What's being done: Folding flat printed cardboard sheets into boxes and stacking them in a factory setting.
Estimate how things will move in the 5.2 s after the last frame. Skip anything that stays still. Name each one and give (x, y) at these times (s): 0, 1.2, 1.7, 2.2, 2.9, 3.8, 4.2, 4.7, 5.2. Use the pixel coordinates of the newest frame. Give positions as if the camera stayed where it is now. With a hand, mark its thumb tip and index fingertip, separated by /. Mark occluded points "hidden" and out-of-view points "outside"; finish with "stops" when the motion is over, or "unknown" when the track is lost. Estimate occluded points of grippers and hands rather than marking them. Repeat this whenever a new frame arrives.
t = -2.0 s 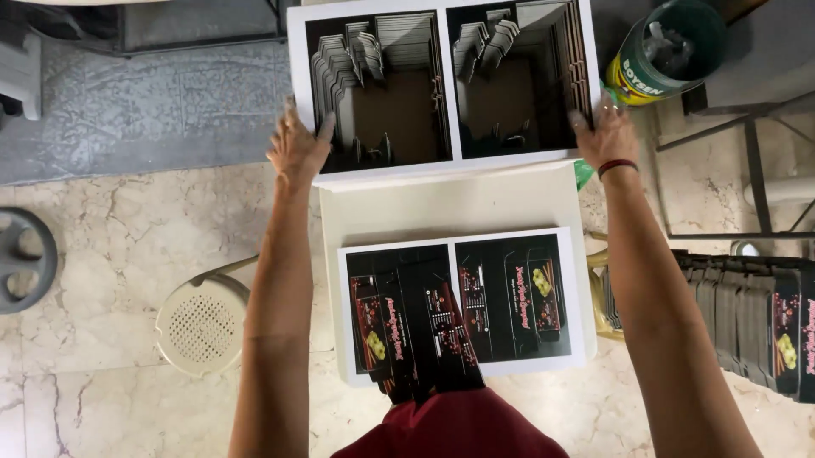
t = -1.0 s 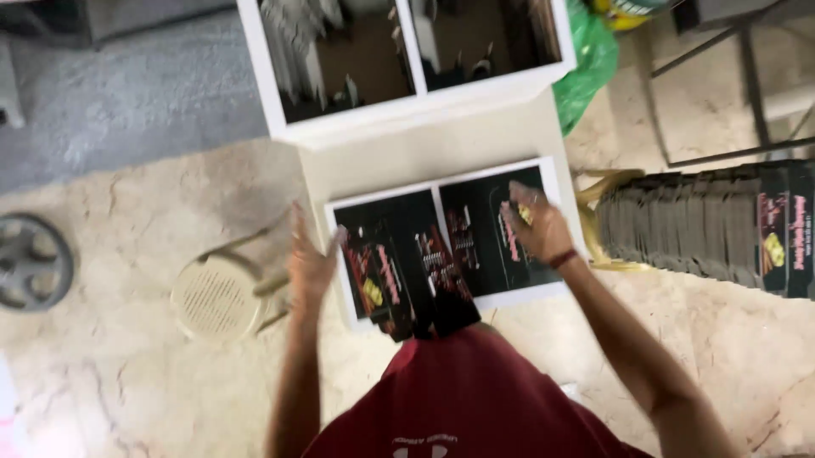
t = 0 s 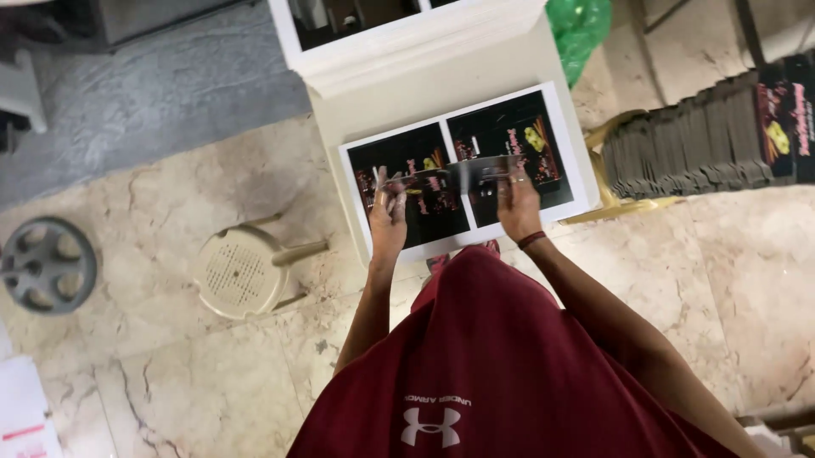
black printed box blanks: (451, 176) outside (783, 115) (812, 119) stops
white-bordered printed cardboard sheets: (458, 173) (458, 173) (458, 173) (458, 173) (452, 176) (453, 171) (453, 170) (458, 164) (453, 192)
left hand: (400, 198)/(385, 173) (804, 133)/(763, 92) (762, 137)/(740, 136) (533, 171)/(521, 158) (377, 226)/(362, 222) (385, 223)/(371, 215) (386, 225)/(372, 212) (371, 227)/(367, 211) (360, 244)/(343, 236)
right hand: (502, 183)/(507, 165) outside outside (747, 148)/(748, 154) (567, 193)/(578, 183) (572, 188)/(578, 182) (575, 185)/(580, 176) (560, 180)/(566, 184) (552, 213)/(554, 218)

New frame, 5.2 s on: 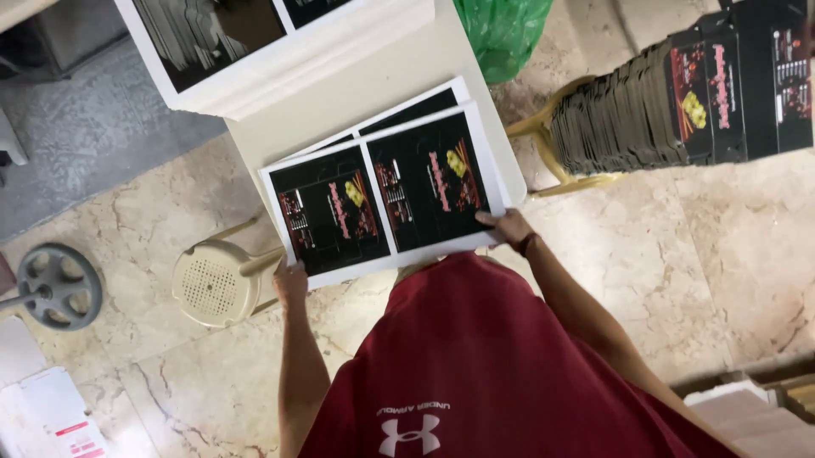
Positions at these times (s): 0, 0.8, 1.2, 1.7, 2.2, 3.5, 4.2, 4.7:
white-bordered printed cardboard sheets: (379, 197) (379, 213) (373, 209) (380, 207) (376, 205) (388, 207) (387, 216) (389, 217)
left hand: (299, 255)/(283, 248) (474, 199)/(426, 163) (468, 201)/(421, 158) (455, 210)/(429, 162) (457, 205)/(450, 159) (410, 233)/(443, 186) (417, 238)/(448, 180) (460, 230)/(468, 176)
right hand: (474, 213)/(482, 214) (476, 207)/(494, 212) (471, 209)/(493, 210) (462, 216)/(489, 202) (445, 158)/(474, 153) (407, 250)/(422, 255) (406, 257)/(400, 257) (452, 242)/(455, 262)

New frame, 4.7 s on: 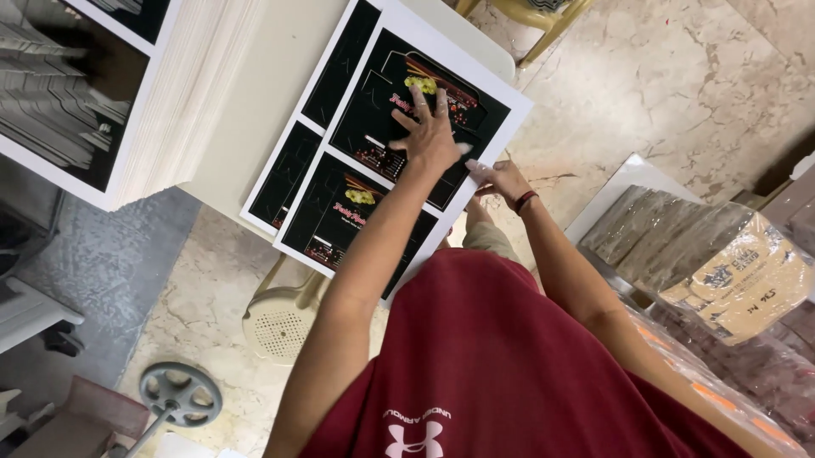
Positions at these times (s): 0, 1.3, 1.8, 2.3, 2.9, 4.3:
left hand: (465, 148)/(438, 86) (452, 140)/(455, 87) (453, 138)/(453, 82) (442, 143)/(453, 81) (454, 138)/(453, 83) (342, 259)/(318, 215)
right hand: (465, 166)/(480, 183) (468, 151)/(462, 157) (465, 146)/(455, 151) (464, 142)/(455, 152) (447, 146)/(458, 146) (375, 288)/(381, 288)

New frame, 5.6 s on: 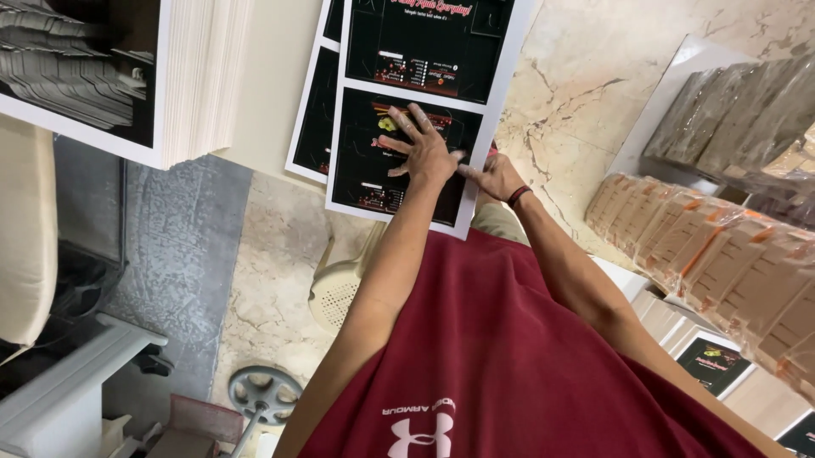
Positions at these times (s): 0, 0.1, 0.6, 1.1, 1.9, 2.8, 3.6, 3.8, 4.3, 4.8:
white-bordered printed cardboard sheets: (414, 97) (417, 96) (411, 86) (410, 91) (413, 96) (412, 92) (458, 109) (414, 111) (399, 110) (387, 91)
left hand: (456, 154)/(412, 107) (455, 152)/(412, 104) (442, 174)/(457, 127) (429, 170)/(442, 131) (434, 172)/(442, 129) (397, 107)/(384, 84) (381, 136)/(371, 145) (400, 202)/(398, 201) (493, 178)/(492, 172) (498, 31)/(444, 2)
right hand: (457, 166)/(462, 171) (456, 164)/(460, 170) (449, 148)/(459, 146) (446, 159)/(472, 156) (450, 153)/(471, 156) (481, 99)/(489, 120) (540, 83)/(545, 77) (473, 55)/(501, 37) (518, 65)/(547, 30) (512, 31)/(531, 43)

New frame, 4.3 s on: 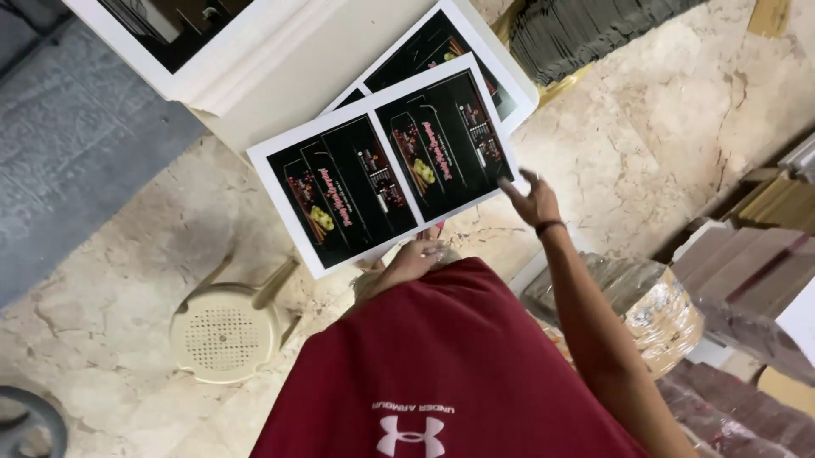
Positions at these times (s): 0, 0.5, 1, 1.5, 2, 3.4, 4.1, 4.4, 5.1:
white-bordered printed cardboard sheets: (395, 165) (396, 147) (403, 138) (399, 149) (410, 158) (413, 152) (420, 146) (415, 149) (406, 140)
left hand: (445, 252)/(443, 248) (491, 150)/(463, 112) (484, 116)/(459, 88) (467, 166)/(475, 120) (472, 161)/(478, 116) (455, 167)/(487, 138) (448, 160)/(482, 134) (467, 156)/(474, 136) (519, 162)/(503, 158)
right hand: (498, 177)/(519, 166) (498, 155)/(504, 170) (498, 153)/(511, 159) (471, 159)/(461, 187) (499, 147)/(487, 164) (464, 167)/(470, 185) (479, 151)/(479, 163) (515, 135)/(509, 158) (502, 139)/(495, 150)

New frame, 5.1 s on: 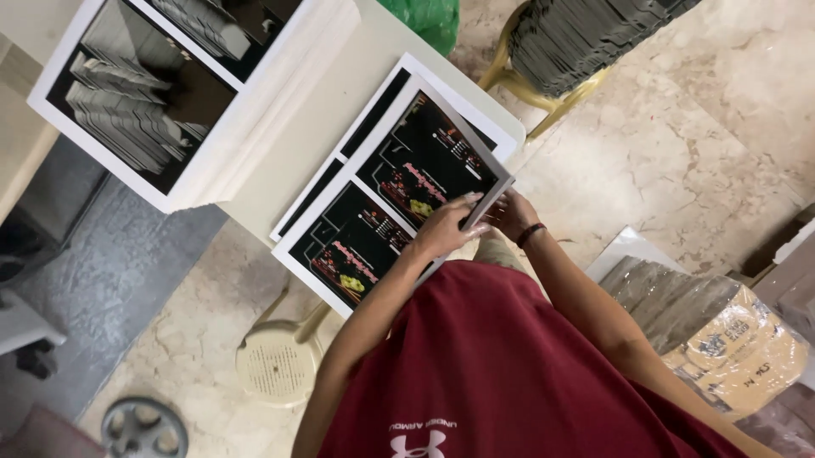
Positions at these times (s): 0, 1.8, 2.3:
white-bordered printed cardboard sheets: (387, 207) (394, 223) (402, 215)
black printed box blanks: (430, 165) outside outside
left hand: (490, 227)/(478, 220) (391, 320)/(371, 324) (371, 327)/(360, 326)
right hand: (494, 185)/(490, 196) outside (492, 210)/(491, 215)

